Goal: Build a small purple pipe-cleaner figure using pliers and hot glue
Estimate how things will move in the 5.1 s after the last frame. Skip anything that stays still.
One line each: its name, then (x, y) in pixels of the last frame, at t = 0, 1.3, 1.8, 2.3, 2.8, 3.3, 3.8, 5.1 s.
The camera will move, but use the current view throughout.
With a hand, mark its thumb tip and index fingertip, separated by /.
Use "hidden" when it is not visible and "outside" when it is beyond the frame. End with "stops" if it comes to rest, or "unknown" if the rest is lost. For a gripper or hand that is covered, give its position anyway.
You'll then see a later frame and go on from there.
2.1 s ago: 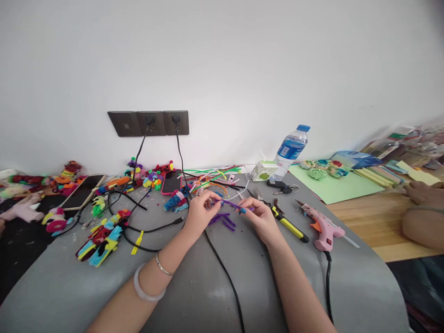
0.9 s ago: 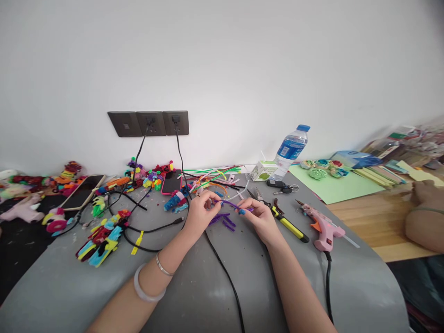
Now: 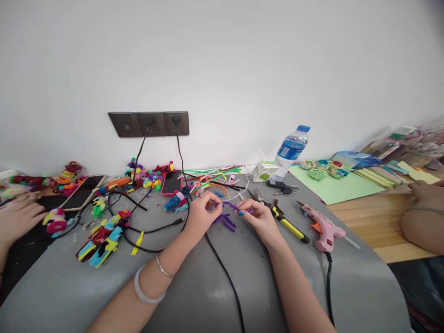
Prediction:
left hand: (218, 204)/(218, 206) (220, 207)/(219, 209) (221, 207)/(220, 210) (223, 207)/(224, 210) (228, 210)/(233, 206) (228, 210)/(235, 206) (226, 209)/(234, 205) (226, 210)/(229, 203)

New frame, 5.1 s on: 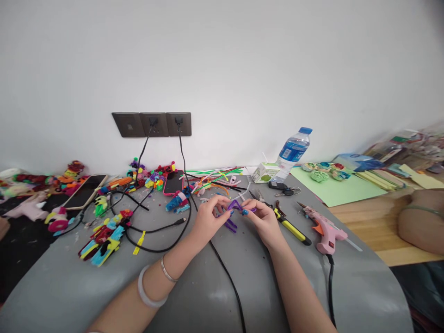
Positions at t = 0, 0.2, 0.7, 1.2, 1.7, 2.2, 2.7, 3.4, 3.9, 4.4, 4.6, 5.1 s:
left hand: (228, 211)/(230, 204) (223, 207)/(228, 205) (224, 209)/(227, 207) (224, 204)/(224, 202) (234, 208)/(229, 207) (237, 215)/(235, 213) (239, 220)/(237, 218) (242, 221)/(238, 223) (238, 216)/(235, 218) (236, 215)/(232, 215) (232, 210)/(227, 210) (232, 208)/(227, 206)
right hand: (243, 209)/(245, 213) (242, 209)/(244, 213) (240, 211)/(241, 214) (240, 211)/(241, 210) (244, 207)/(244, 208) (243, 208)/(243, 210) (246, 206)/(243, 203) (245, 209)/(240, 199) (243, 211)/(246, 216) (253, 204)/(248, 199) (264, 201)/(260, 198) (325, 237)/(331, 254)

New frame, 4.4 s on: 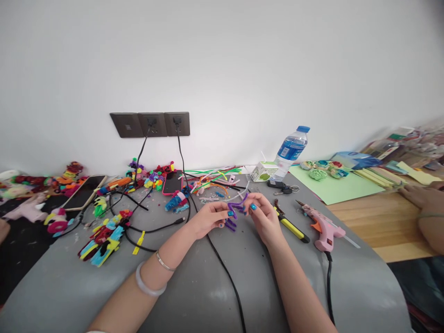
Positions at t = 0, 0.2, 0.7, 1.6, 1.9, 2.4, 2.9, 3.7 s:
purple pipe cleaner: (237, 205) (231, 201) (230, 201) (229, 199) (228, 199) (222, 193) stops
pink hot glue gun with orange trigger: (325, 228) (325, 228) (325, 227) (353, 220) (308, 225) (265, 224) stops
left hand: (235, 214)/(231, 214) (231, 209)/(226, 209) (230, 207)/(226, 205) (229, 205)/(224, 204) (227, 204)/(222, 203) (224, 200)/(219, 199) stops
right hand: (251, 203)/(247, 198) (262, 200)/(258, 197) (323, 235)/(329, 251) (354, 236)/(337, 232) (295, 240)/(281, 231) (255, 238)/(248, 237) (251, 236)/(249, 243) (250, 237)/(254, 250)

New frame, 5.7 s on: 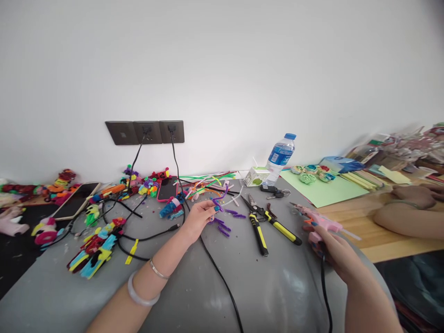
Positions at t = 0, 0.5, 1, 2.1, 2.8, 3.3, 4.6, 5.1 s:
purple pipe cleaner: (221, 203) (221, 203) (221, 204) (224, 204) (219, 203) (217, 202) (217, 200) (213, 209)
pink hot glue gun with orange trigger: hidden (319, 226) (312, 223) stops
left hand: (220, 208)/(217, 207) (220, 207)/(217, 207) (221, 208)/(217, 208) (222, 211)/(220, 213) (217, 203)/(213, 206) (216, 202)/(211, 206) (212, 203)/(210, 198) (204, 203)/(207, 198)

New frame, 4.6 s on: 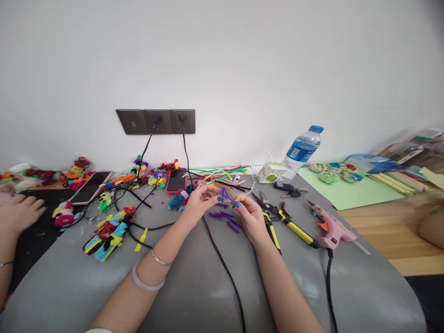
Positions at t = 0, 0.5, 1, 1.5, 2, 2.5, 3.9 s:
purple pipe cleaner: (227, 195) (223, 204) (219, 210) (218, 211) (219, 214) (222, 213) (225, 204)
left hand: (222, 198)/(220, 192) (214, 198)/(216, 193) (216, 210)/(218, 205) (216, 214)/(218, 208) (218, 212)/(217, 211) (220, 210)/(217, 209) (221, 196)/(218, 198)
right hand: (235, 202)/(234, 203) (234, 207)/(232, 208) (229, 211)/(229, 214) (228, 214)/(227, 216) (228, 215)/(228, 218) (230, 212)/(231, 216) (230, 208)/(231, 212)

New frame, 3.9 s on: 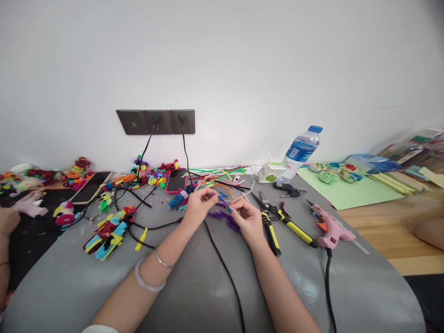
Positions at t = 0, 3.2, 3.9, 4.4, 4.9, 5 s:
right hand: (229, 207)/(231, 211) (228, 205)/(227, 199) (228, 206)/(229, 206) (230, 206)/(231, 205) (234, 203)/(234, 200) (235, 203)/(235, 200)

